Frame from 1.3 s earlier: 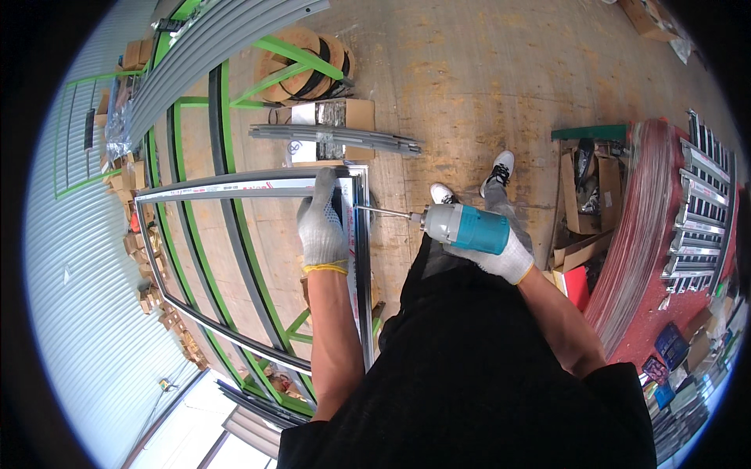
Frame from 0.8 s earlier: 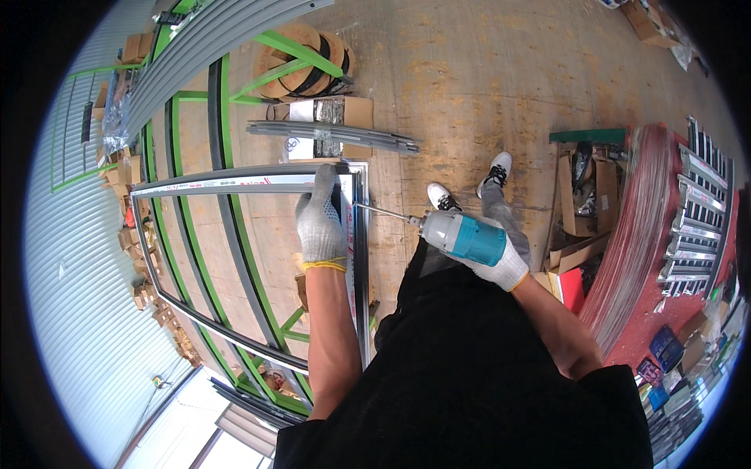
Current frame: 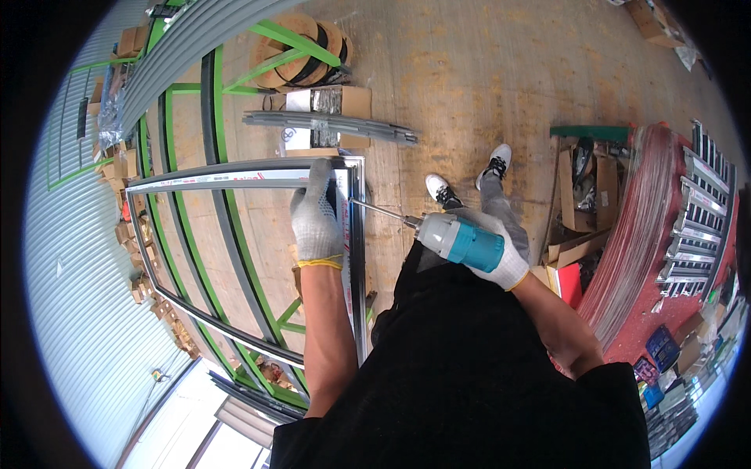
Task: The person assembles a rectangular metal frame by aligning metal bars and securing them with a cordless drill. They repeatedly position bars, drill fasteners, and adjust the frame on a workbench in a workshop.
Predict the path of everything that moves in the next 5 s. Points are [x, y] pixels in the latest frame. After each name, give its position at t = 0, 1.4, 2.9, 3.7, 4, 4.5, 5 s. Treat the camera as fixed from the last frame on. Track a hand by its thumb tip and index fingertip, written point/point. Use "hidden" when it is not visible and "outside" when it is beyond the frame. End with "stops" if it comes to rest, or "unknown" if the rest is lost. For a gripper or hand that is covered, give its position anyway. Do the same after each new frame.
teal cordless drill: [461, 242] [433, 234] [460, 217] [485, 207] [487, 206] [507, 222] [539, 172]
rectangular metal frame: [241, 176] [229, 174] [233, 178] [247, 173] [243, 172] [236, 179] [212, 183]
left hand: [318, 162]/[328, 164] [298, 162]/[315, 160] [288, 175]/[309, 163] [311, 200]/[330, 195] [311, 199]/[329, 193] [372, 217]/[354, 213] [305, 245]/[310, 227]
right hand: [449, 245]/[442, 223] [425, 253]/[420, 224] [452, 223]/[442, 196] [468, 225]/[460, 198] [471, 220]/[460, 199] [489, 228]/[485, 208] [515, 191]/[513, 178]

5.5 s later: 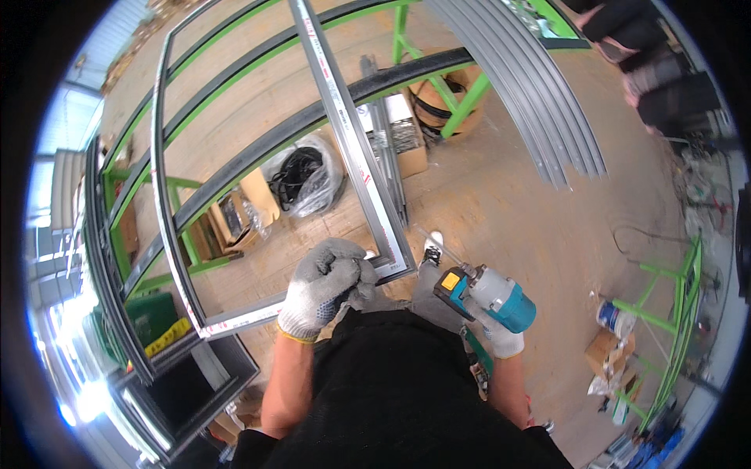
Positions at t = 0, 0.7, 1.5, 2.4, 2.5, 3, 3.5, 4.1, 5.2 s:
teal cordless drill: [498, 298] [506, 267] [475, 218] [469, 204] [465, 197] [464, 207] [465, 202] [465, 207] [479, 190]
rectangular metal frame: [337, 100] [337, 100] [341, 122] [338, 134] [342, 145] [335, 144] [330, 131] [326, 130] [322, 118]
left hand: [350, 263]/[360, 252] [406, 298]/[406, 292] [378, 265]/[376, 263] [377, 267]/[375, 265] [377, 267]/[375, 264] [374, 270]/[367, 266] [378, 269]/[373, 265] [376, 269]/[369, 263] [401, 272]/[391, 276]
right hand: [466, 303]/[476, 288] [501, 275]/[489, 259] [472, 250]/[450, 216] [470, 236]/[448, 216] [471, 232]/[447, 212] [458, 237]/[442, 221] [459, 232]/[445, 216] [457, 236]/[442, 221] [475, 213]/[464, 197]

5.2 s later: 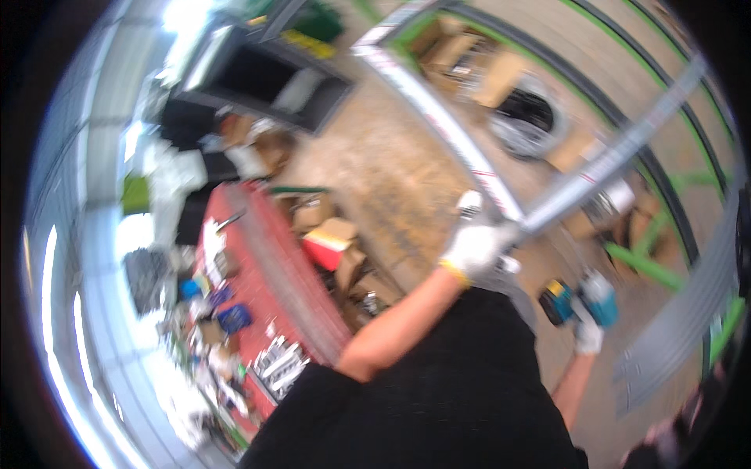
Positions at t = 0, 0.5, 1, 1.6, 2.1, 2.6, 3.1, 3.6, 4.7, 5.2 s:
teal cordless drill: [594, 299] [589, 275] [584, 273] [524, 325] [451, 257] [460, 252] [463, 244] [466, 253] [427, 278] [242, 322]
rectangular metal frame: [634, 141] [621, 147] [627, 142] [636, 132] [634, 166] [630, 173] [630, 180] [631, 173] [623, 165] [600, 198]
left hand: [522, 249]/[511, 240] [539, 218]/[528, 212] [520, 227]/[510, 222] [513, 209]/[520, 194] [556, 207]/[554, 203] [560, 205]/[554, 202] [561, 207]/[554, 209] [566, 202]/[560, 206] [585, 180]/[601, 181] [605, 130]/[597, 135]
right hand: [574, 301]/[585, 287] [572, 283]/[583, 257] [566, 281]/[573, 264] [499, 307]/[512, 313] [442, 227]/[461, 241] [452, 235]/[471, 238] [456, 214]/[468, 224] [466, 239]/[485, 252] [432, 251]/[439, 270] [267, 319]/[260, 325]

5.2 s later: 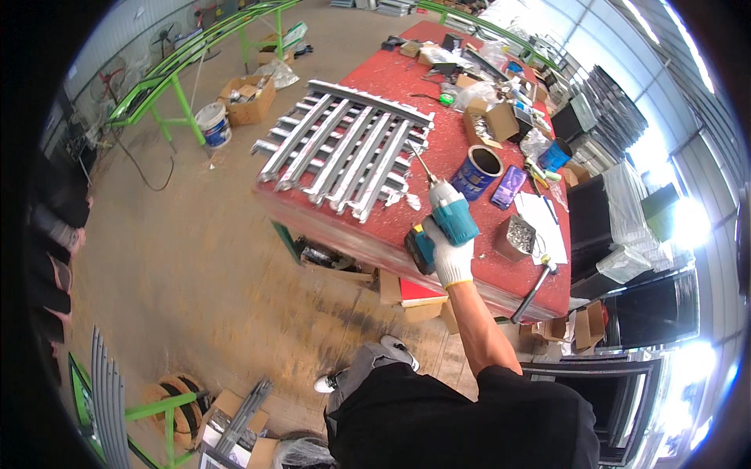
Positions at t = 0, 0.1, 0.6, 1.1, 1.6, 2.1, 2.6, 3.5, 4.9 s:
teal cordless drill: [448, 215] [464, 196] [467, 186] [468, 201] [468, 201] [468, 201] [468, 201] [468, 201] hidden
rectangular metal frame: [211, 460] [210, 460] [202, 464] outside outside hidden [86, 417] [500, 319] [578, 419]
left hand: outside outside outside outside outside outside outside [412, 310]/[400, 304] [613, 367]/[614, 352]
right hand: [426, 223]/[433, 207] [439, 204]/[446, 187] [442, 198]/[447, 190] [327, 355]/[316, 338] outside/[213, 454] outside/[216, 466] [187, 380]/[181, 338] [569, 394]/[574, 399] outside

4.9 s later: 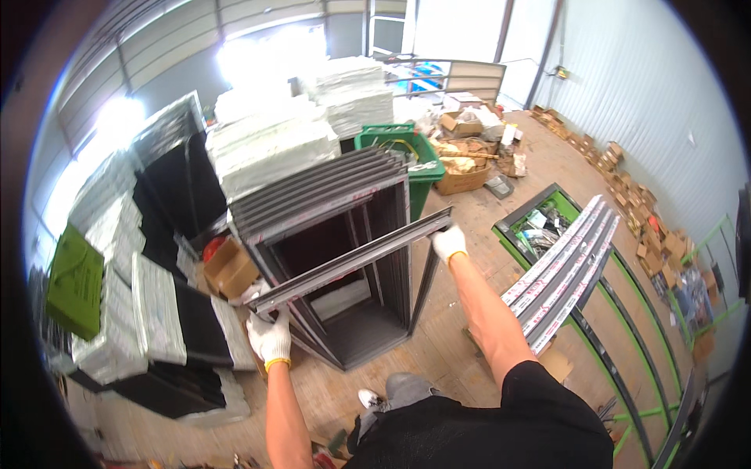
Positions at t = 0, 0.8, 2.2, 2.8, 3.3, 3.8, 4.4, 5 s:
rectangular metal frame: [352, 260] [309, 400] stops
long grey metal bar: [583, 287] [583, 287] [611, 306] [610, 306] [617, 320] [622, 317] [627, 324] [641, 348]
long grey metal bar: hidden hidden hidden hidden [663, 454] [670, 410] [664, 400] [656, 421]
left hand: [283, 307]/[261, 311] [329, 378]/[330, 374] [563, 386]/[537, 382] [549, 374]/[540, 372] [549, 387]/[548, 381] [557, 376]/[543, 376] [564, 382]/[544, 378] [610, 413]/[613, 411]
right hand: [430, 231]/[437, 226] [535, 306]/[543, 301] [556, 386]/[563, 379] outside outside outside [598, 464]/[599, 463] outside

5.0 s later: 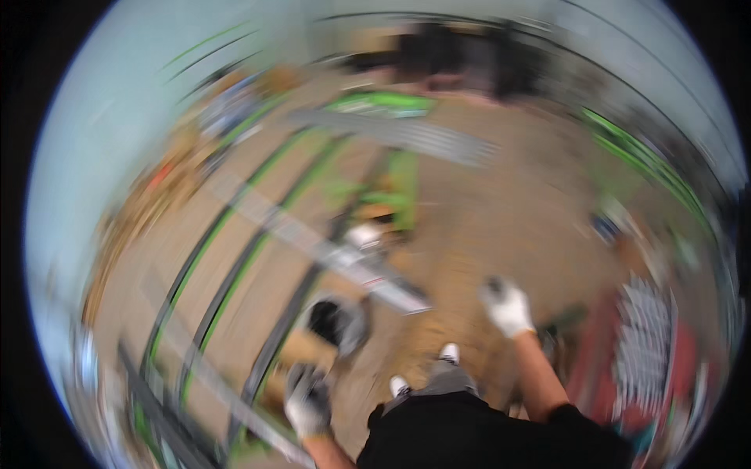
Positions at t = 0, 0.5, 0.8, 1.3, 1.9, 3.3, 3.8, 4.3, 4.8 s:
short metal bar with corner brackets: hidden [669, 349] [669, 349] [669, 349] [667, 344] [681, 300] [573, 317] [469, 339] [448, 344]
left hand: [309, 375]/[305, 365] [411, 305]/[417, 300] [471, 322]/[472, 331] [491, 318]/[493, 325] [492, 291]/[498, 296] [501, 273]/[507, 272] [469, 283]/[463, 270] [461, 358]/[442, 341] [445, 374]/[422, 377]
right hand: [486, 290]/[492, 283] [593, 401]/[597, 402] [634, 430]/[633, 428] [664, 339]/[666, 337] [667, 337]/[667, 338] [672, 294]/[674, 290] [552, 311]/[561, 310] [493, 342]/[491, 329] [482, 330]/[480, 326]

